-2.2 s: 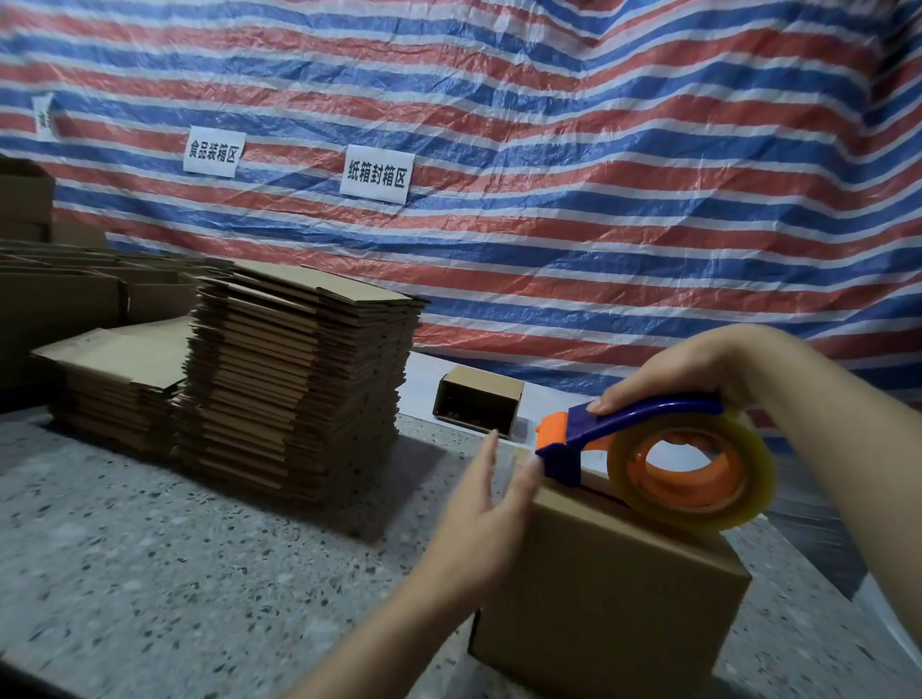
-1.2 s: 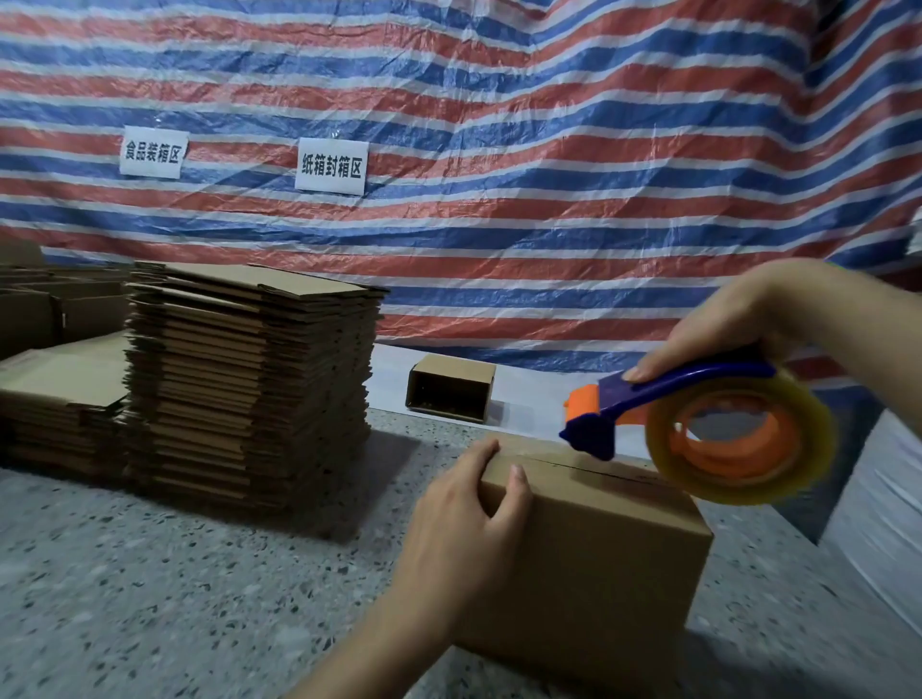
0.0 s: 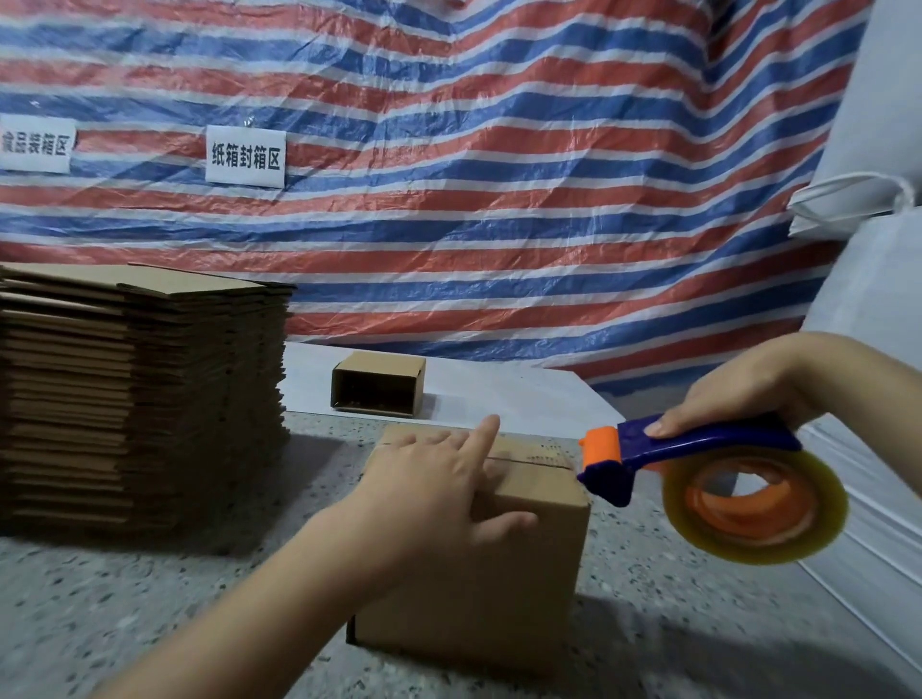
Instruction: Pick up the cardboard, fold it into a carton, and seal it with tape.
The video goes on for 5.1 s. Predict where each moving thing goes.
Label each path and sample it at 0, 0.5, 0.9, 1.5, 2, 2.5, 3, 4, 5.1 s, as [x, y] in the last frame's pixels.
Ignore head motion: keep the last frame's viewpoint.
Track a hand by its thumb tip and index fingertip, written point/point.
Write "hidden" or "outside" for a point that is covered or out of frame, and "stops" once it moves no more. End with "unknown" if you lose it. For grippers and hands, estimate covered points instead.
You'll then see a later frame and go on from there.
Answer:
blue and orange tape dispenser: [716, 481] [750, 478] [724, 558] [641, 553] [653, 550] stops
brown cardboard carton: [475, 555] [472, 547] [470, 554] [469, 550] [466, 550] [467, 550] [470, 548] [468, 547] [471, 379]
left hand: [536, 516]/[501, 414] [595, 530]/[572, 454] [596, 528]/[585, 453] [595, 527]/[589, 454] [594, 524]/[581, 453] [589, 528]/[585, 464] [591, 527]/[587, 463] [345, 437]/[336, 410] [425, 358]/[429, 371]
right hand: [653, 450]/[689, 476] [684, 436]/[713, 468] [664, 560]/[713, 530] [609, 456]/[632, 512] [580, 471]/[586, 500] [567, 479]/[533, 498] [571, 472]/[534, 488] [559, 553]/[570, 491] [510, 380]/[504, 390]

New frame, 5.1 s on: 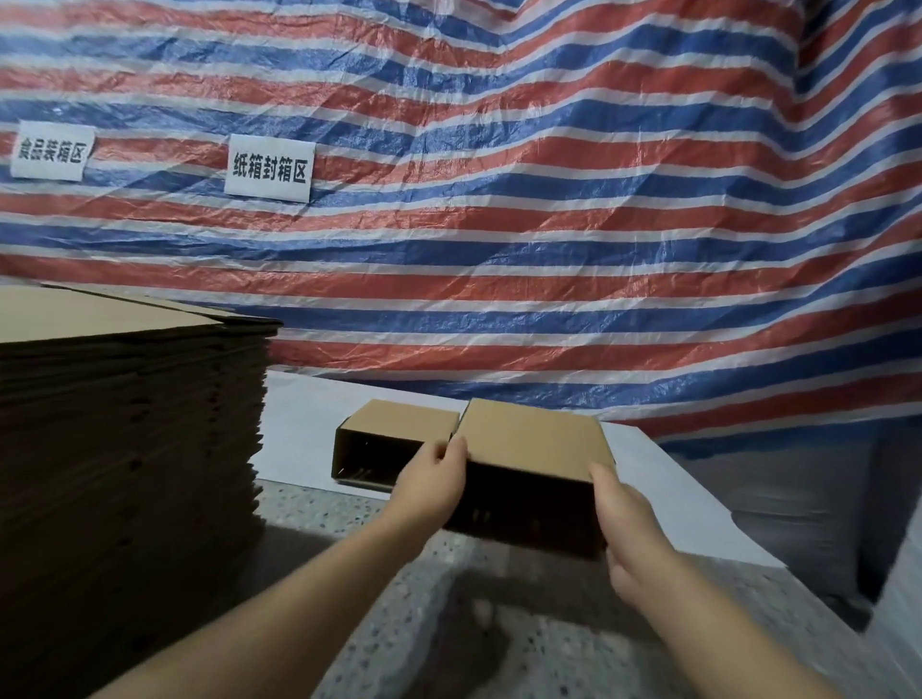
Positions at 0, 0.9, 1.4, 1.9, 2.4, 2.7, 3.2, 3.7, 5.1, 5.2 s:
brown cardboard carton: [529, 473] [507, 464] [513, 541] stops
brown cardboard carton: [94, 313] [94, 313] [94, 313] [100, 322] [262, 227] [449, 337] [553, 571] outside outside outside
left hand: [457, 434]/[463, 452] [466, 448]/[441, 412] [424, 327]/[404, 332] [106, 388]/[84, 379] outside/[42, 41] outside [394, 390]/[362, 400] [400, 622]/[375, 590] [370, 663]/outside outside
right hand: [588, 472]/[575, 483] [567, 441]/[578, 470] [572, 388]/[567, 422] [624, 344]/[618, 408] [659, 282]/[679, 357] [890, 97]/[767, 211] outside/[829, 454] [880, 681]/outside outside outside

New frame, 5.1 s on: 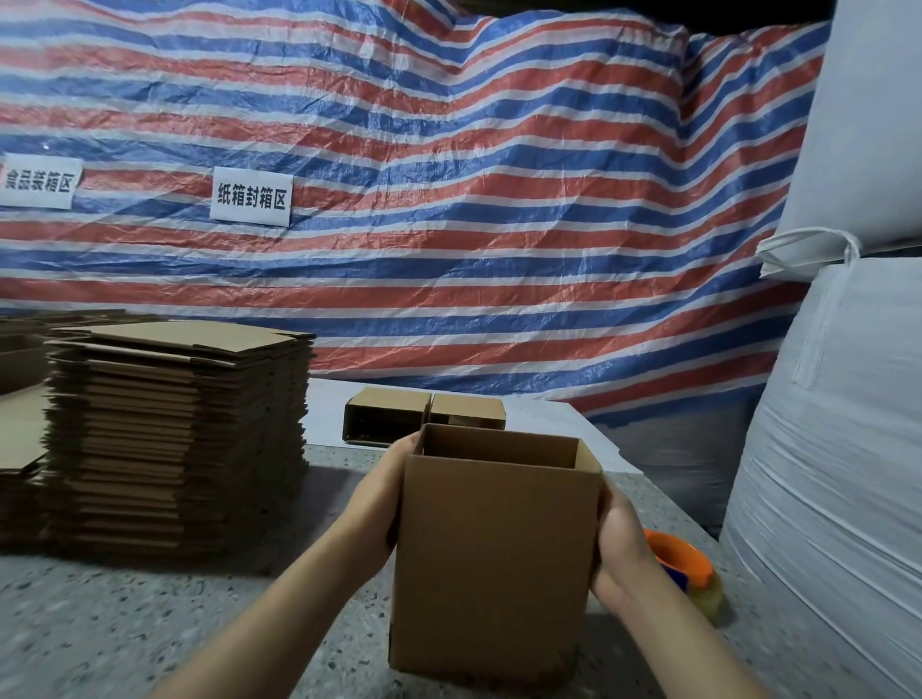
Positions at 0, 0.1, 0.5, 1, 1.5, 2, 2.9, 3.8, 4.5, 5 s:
blue and orange tape dispenser: [680, 569] [680, 569] [680, 569] [680, 569] [680, 569] [680, 569] [680, 569] [652, 574] [631, 546] [605, 403]
brown cardboard carton: [494, 555] [491, 555] [494, 557] [493, 559] [491, 558] [490, 564] [493, 571] stops
left hand: [419, 431]/[457, 454] [434, 448]/[462, 476] [440, 468]/[437, 451] [434, 463]/[443, 445] [435, 470]/[445, 476] [433, 466]/[447, 475] [435, 472]/[448, 471] [546, 489]/[549, 477] [553, 494]/[554, 481] [541, 483]/[533, 487]
right hand: [600, 466]/[547, 483] [601, 470]/[548, 485] [605, 475]/[549, 483] [586, 477]/[548, 495] [580, 471]/[559, 466] [559, 480]/[547, 487] [560, 491]/[541, 488] [626, 508]/[651, 522] [610, 550]/[642, 559] [614, 346]/[595, 389]

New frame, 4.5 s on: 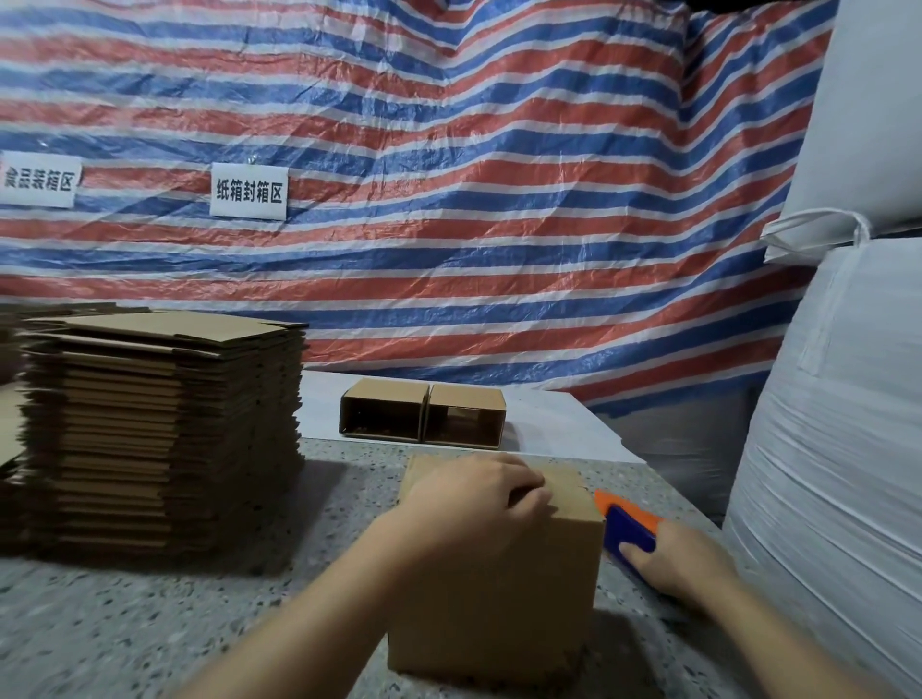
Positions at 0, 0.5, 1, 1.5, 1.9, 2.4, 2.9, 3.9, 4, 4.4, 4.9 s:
blue and orange tape dispenser: [637, 539] [616, 390] [557, 420] [545, 421] [569, 423] [539, 437] [526, 438] [526, 438] [526, 439] [524, 441] [551, 435]
left hand: [556, 487]/[556, 473] [543, 475]/[535, 480] [443, 371]/[481, 427] [456, 413]/[480, 416] [411, 407]/[429, 416] [400, 438]/[394, 469] [393, 451]/[383, 482] [418, 455]/[402, 423] [439, 473]/[413, 431] [438, 476]/[432, 448] [437, 476]/[434, 459]
right hand: [614, 541]/[646, 550] [619, 331]/[599, 377] [541, 373]/[544, 400] [533, 377]/[536, 403] [544, 378]/[564, 407] [498, 394]/[527, 410] [482, 399]/[517, 413] [479, 399]/[505, 412] [480, 399]/[504, 412] [482, 398]/[504, 411] [507, 399]/[546, 421]

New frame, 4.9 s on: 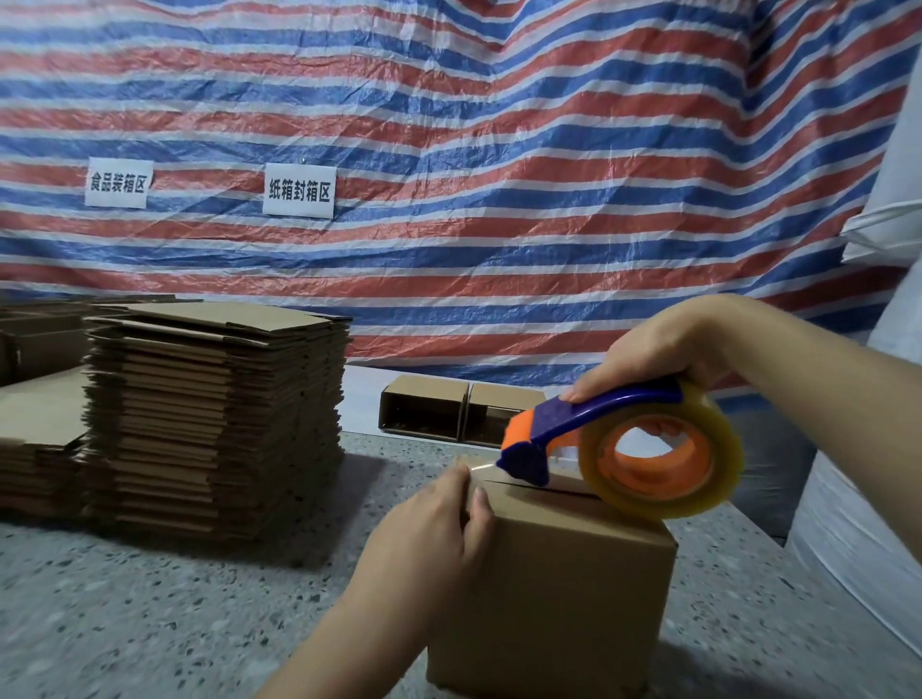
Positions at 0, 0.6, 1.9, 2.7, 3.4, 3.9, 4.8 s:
blue and orange tape dispenser: [627, 444] [725, 483] [893, 507] [744, 568] [867, 618] stops
left hand: [485, 480]/[481, 462] [522, 469]/[510, 437] [671, 566]/[639, 479] [673, 564]/[651, 479] [665, 560]/[646, 485] [667, 558]/[648, 482] [481, 514]/[430, 466]
right hand: [563, 401]/[603, 426] [632, 438]/[659, 458] [780, 464]/[803, 496] [685, 569]/[727, 572] [646, 497]/[663, 545] [645, 507]/[610, 537] [631, 551]/[610, 582]

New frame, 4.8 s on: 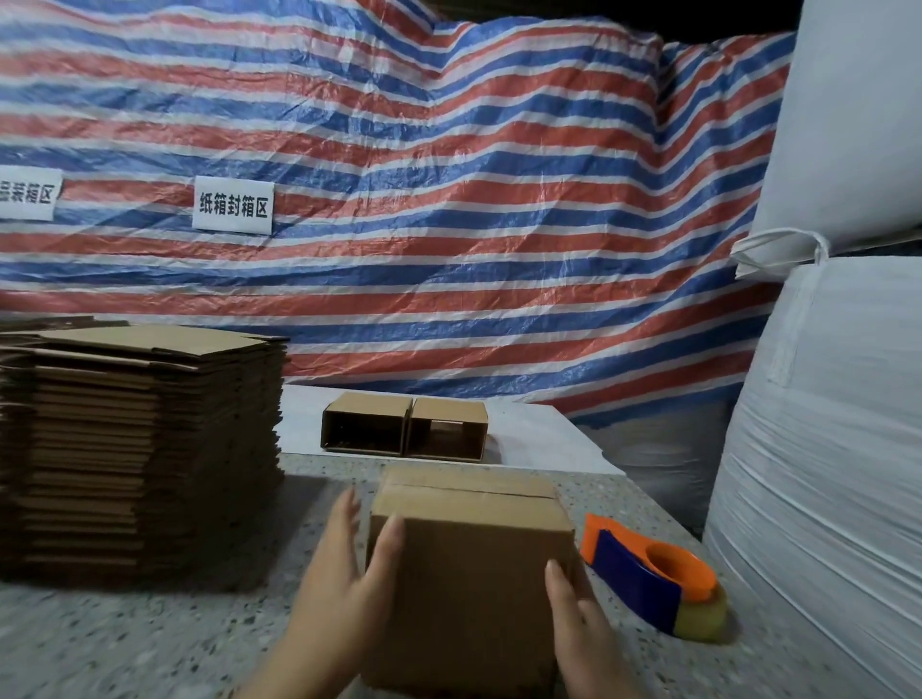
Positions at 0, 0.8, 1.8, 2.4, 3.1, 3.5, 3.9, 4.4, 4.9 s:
brown cardboard carton: [470, 574] [522, 380] [518, 424] stops
brown cardboard carton: [151, 340] [151, 340] [151, 340] [151, 340] [152, 330] [316, 249] [454, 315] [469, 536] [464, 548]
left hand: [405, 518]/[362, 479] [495, 362]/[474, 351] [503, 375]/[495, 383] [387, 274]/[369, 296] [227, 359]/[238, 358] [283, 135]/[289, 141] [373, 189]/[382, 216] [372, 409]/[379, 428] [395, 422]/[357, 440]
right hand: [543, 541]/[527, 571] [557, 368]/[555, 371] [566, 394]/[570, 405] [490, 322]/[502, 341] [393, 312]/[411, 324] [432, 187]/[467, 207] [563, 210]/[550, 242] [577, 425]/[566, 452] [564, 440]/[533, 459]

